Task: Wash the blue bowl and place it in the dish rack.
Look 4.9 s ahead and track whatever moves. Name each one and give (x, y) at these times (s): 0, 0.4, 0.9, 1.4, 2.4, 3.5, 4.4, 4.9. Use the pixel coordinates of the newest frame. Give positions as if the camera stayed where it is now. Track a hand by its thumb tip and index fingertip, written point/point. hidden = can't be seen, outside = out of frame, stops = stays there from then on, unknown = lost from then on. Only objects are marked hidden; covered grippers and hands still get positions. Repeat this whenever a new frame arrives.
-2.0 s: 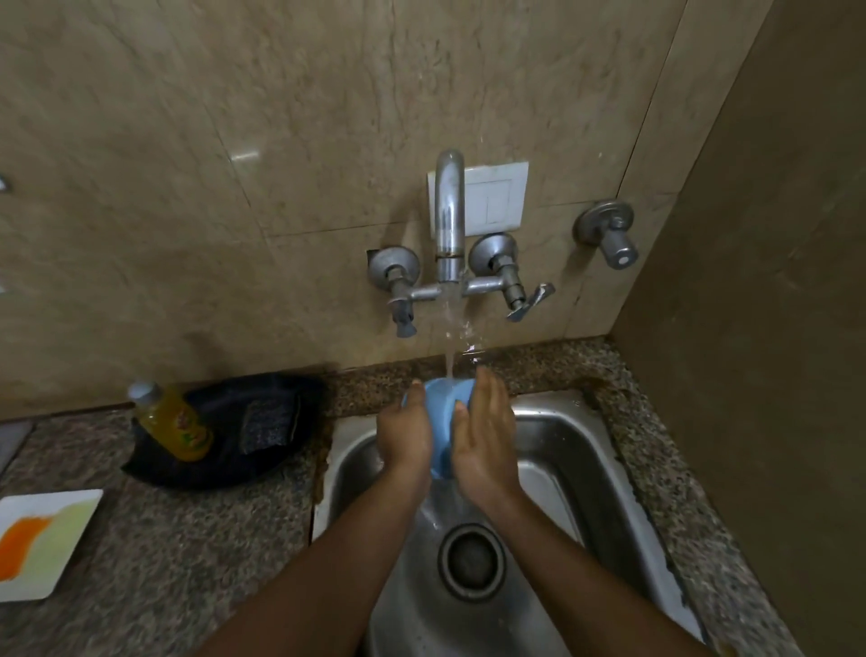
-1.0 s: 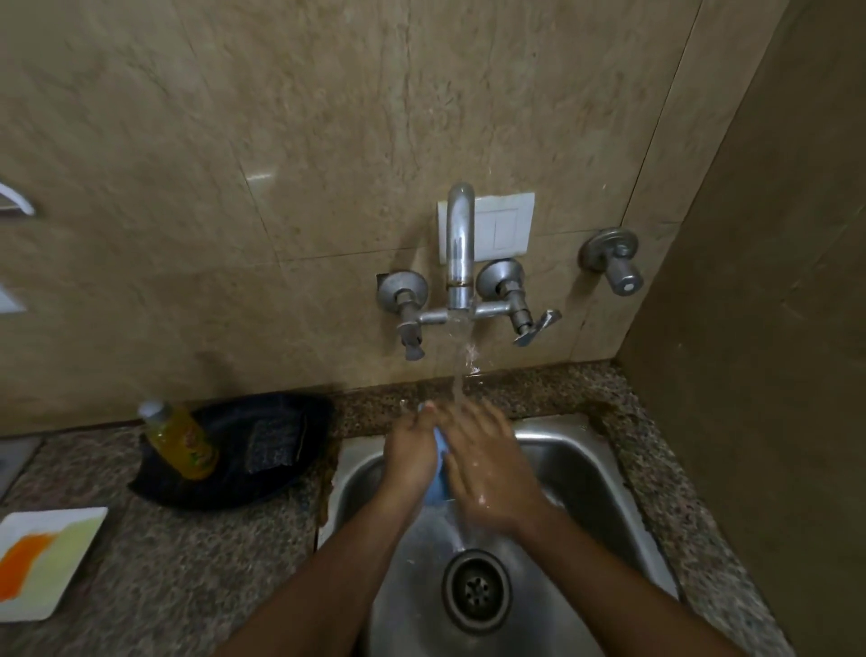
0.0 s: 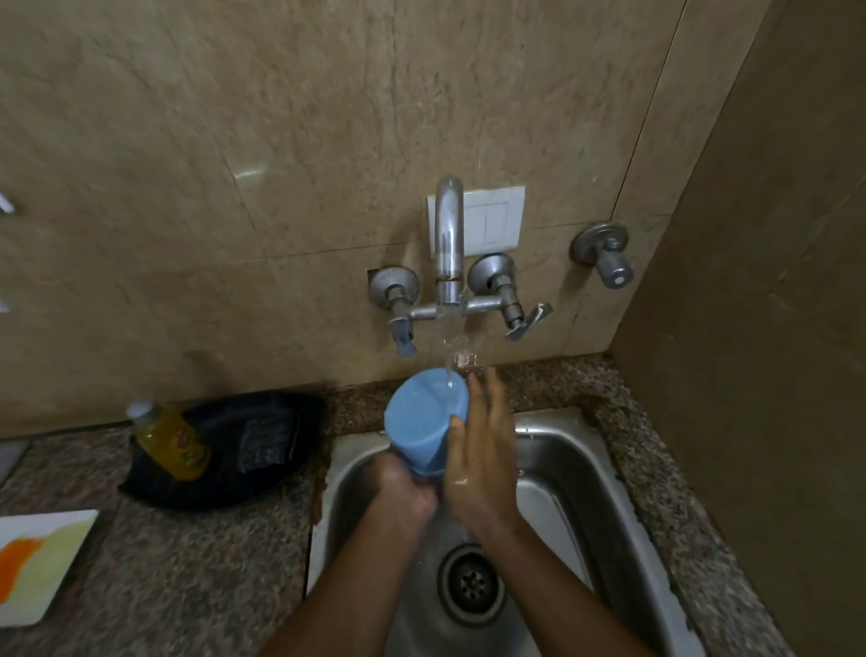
blue bowl: (426, 420) (423, 450) (408, 431) (414, 431) (456, 448) (424, 442) (474, 446) (461, 435)
left hand: (407, 428)/(429, 419) (399, 446)/(420, 435) (386, 424)/(408, 436) (388, 408)/(410, 426) (418, 402)/(440, 415) (402, 430)/(418, 434) (449, 450)/(457, 442) (421, 425)/(436, 418)
right hand: (455, 415)/(470, 376) (438, 381)/(433, 399) (406, 433)/(410, 392) (418, 444)/(433, 387) (497, 413)/(475, 407) (465, 410)/(458, 392) (511, 424)/(473, 433) (503, 413)/(478, 412)

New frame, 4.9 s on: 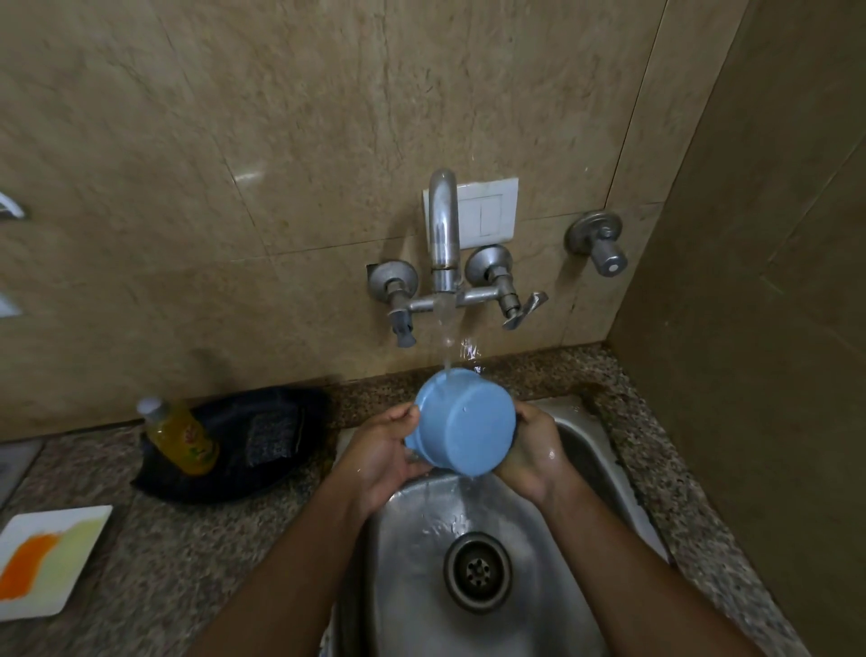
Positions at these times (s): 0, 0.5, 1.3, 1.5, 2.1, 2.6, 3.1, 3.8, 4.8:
blue bowl: (461, 423) (452, 440) (477, 452) (484, 442) (426, 465) (434, 473) (413, 463) (399, 483) (409, 495)
left hand: (422, 414)/(436, 408) (413, 430)/(425, 421) (435, 439)/(448, 428) (453, 447)/(459, 420) (401, 475)/(387, 433) (422, 527)/(396, 434) (380, 506)/(380, 426) (358, 499)/(362, 454) (369, 512)/(382, 488)
right hand: (502, 401)/(478, 400) (496, 392)/(469, 416) (516, 327)/(517, 316) (509, 295)/(505, 307) (464, 494)/(476, 427) (486, 485)/(495, 417) (478, 473)/(494, 388) (465, 485)/(459, 412) (477, 476)/(467, 418)

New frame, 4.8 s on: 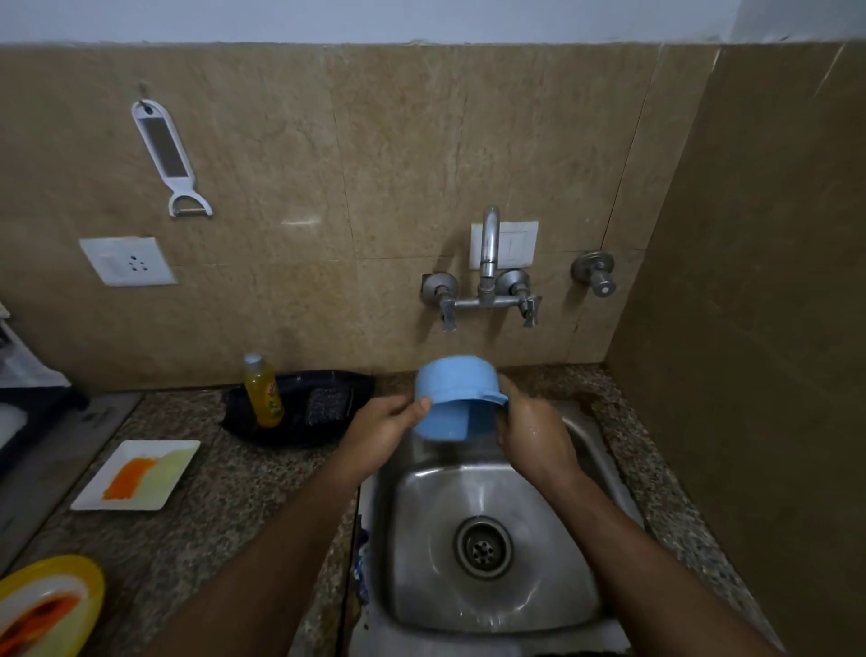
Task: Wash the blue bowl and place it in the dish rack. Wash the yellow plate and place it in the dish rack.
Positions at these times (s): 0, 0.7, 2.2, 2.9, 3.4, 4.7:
blue bowl: (457, 397) (351, 440) outside outside outside hidden
yellow-rimmed plate: (38, 618) (38, 618) (38, 618) (38, 618) (38, 618) (418, 454)
left hand: (434, 398)/(433, 407) (352, 454)/(326, 413) outside outside outside (370, 453)/(378, 454)
right hand: (499, 406)/(495, 367) (351, 447)/(381, 402) outside outside (25, 536)/(21, 530) (501, 368)/(507, 356)

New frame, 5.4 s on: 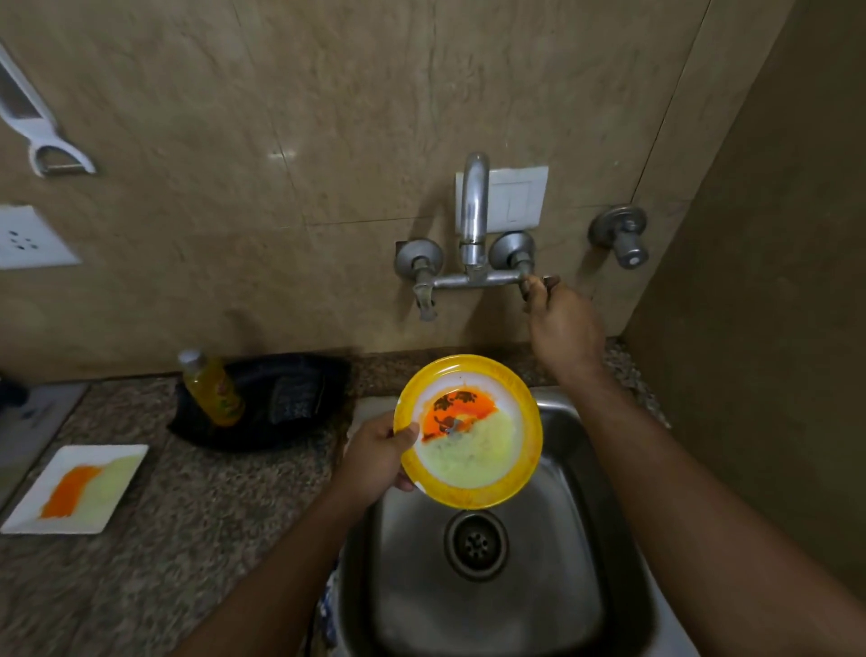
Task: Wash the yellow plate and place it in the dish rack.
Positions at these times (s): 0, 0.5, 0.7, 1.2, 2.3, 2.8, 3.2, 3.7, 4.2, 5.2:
yellow-rimmed plate: (468, 431) (479, 435) (477, 429) (475, 410) (460, 422) (483, 428) (483, 449) (480, 436) (481, 422) (447, 432)
left hand: (416, 422)/(427, 427) (423, 424)/(433, 428) (420, 416)/(433, 423) (425, 395)/(434, 397) (425, 406)/(425, 384) (436, 399)/(438, 411) (437, 412)/(445, 419) (431, 410)/(437, 414) (432, 397)/(438, 399) (411, 394)/(404, 388)
right hand: (538, 276)/(536, 298) (540, 277)/(524, 303) (541, 285)/(523, 298) (457, 454)/(435, 402) (519, 418)/(495, 402) (438, 448)/(442, 410) (461, 450)/(457, 411) (456, 452)/(451, 410) (464, 493)/(442, 430) (516, 449)/(507, 443)

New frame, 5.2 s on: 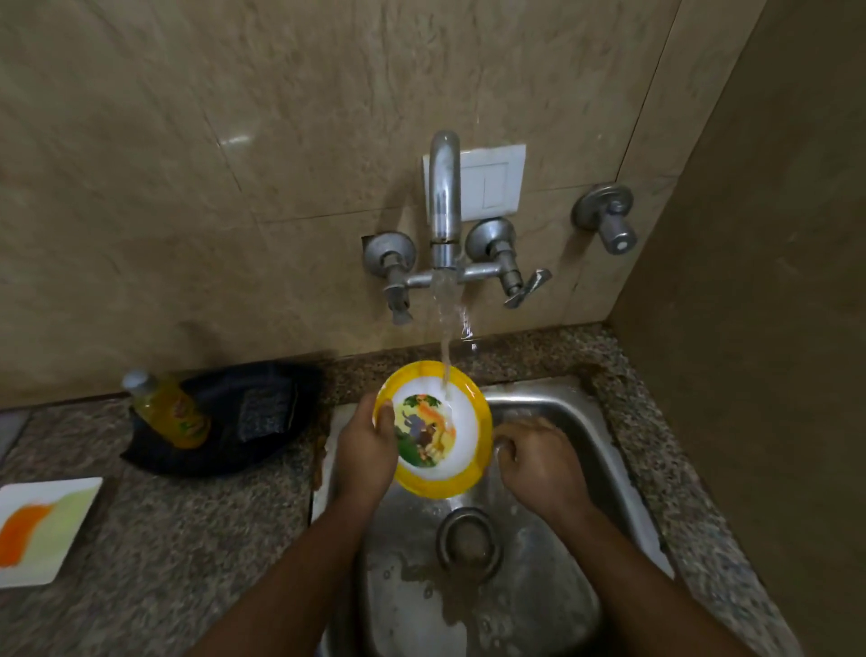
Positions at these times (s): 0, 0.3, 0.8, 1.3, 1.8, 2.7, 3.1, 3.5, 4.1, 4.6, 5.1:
yellow-rimmed plate: (433, 429) (483, 445) (480, 433) (488, 436) (483, 428) (482, 425) (480, 411) (473, 414) (476, 401) (461, 394) (460, 390)
left hand: (390, 402)/(383, 395) (431, 409)/(444, 409) (428, 394)/(437, 407) (432, 409)/(443, 410) (428, 398)/(437, 400) (430, 383)/(440, 385) (428, 375)/(432, 377) (425, 368)/(429, 371) (424, 366)/(430, 366) (416, 359)/(426, 355) (412, 353)/(422, 352)
right hand: (506, 453)/(496, 446) (470, 454)/(477, 421) (453, 448)/(454, 401) (447, 448)/(456, 405) (445, 439)/(451, 397) (441, 456)/(426, 419) (435, 466)/(432, 399) (447, 504)/(426, 413) (442, 491)/(423, 408) (450, 497)/(423, 416) (452, 484)/(425, 413)

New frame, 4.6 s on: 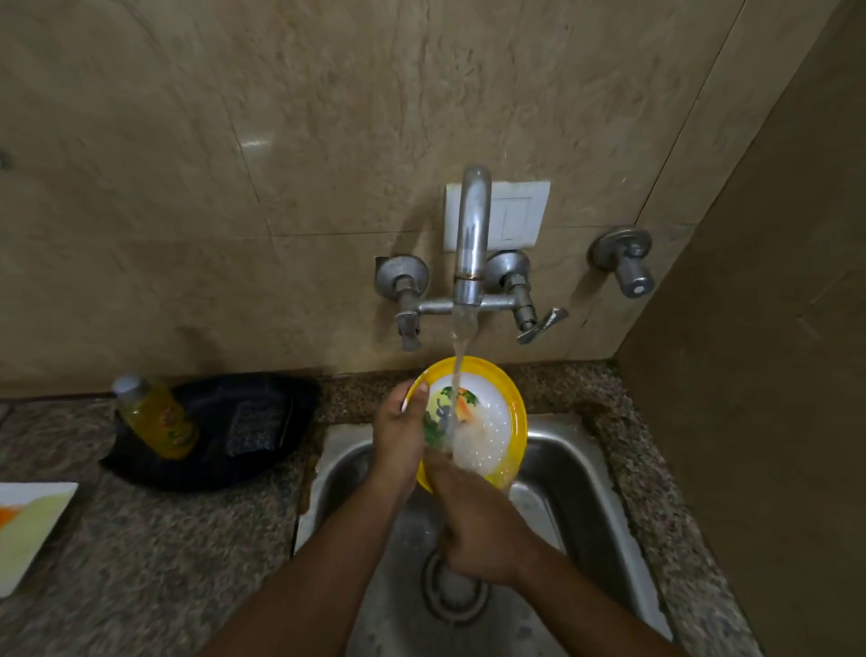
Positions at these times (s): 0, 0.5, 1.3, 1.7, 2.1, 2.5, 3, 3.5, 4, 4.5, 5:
yellow-rimmed plate: (464, 427) (464, 423) (458, 449) (487, 483) (476, 484) (470, 488) (458, 483) (453, 481) (447, 472) (441, 470) (439, 459)
left hand: (421, 386)/(431, 383) (417, 381)/(427, 380) (412, 393)/(413, 403) (439, 431)/(449, 441) (426, 432)/(435, 439) (419, 437)/(428, 452) (412, 431)/(421, 439) (410, 422)/(412, 444) (407, 415)/(409, 427) (410, 408)/(411, 418) (417, 396)/(417, 406)
right hand: (446, 536)/(423, 447) (449, 523)/(426, 445) (485, 473)/(472, 450) (447, 491)/(453, 436) (435, 498)/(439, 451) (430, 494)/(430, 455) (429, 497)/(423, 449) (433, 490)/(430, 439) (431, 483)/(425, 437) (442, 502)/(440, 451) (444, 540)/(448, 481)

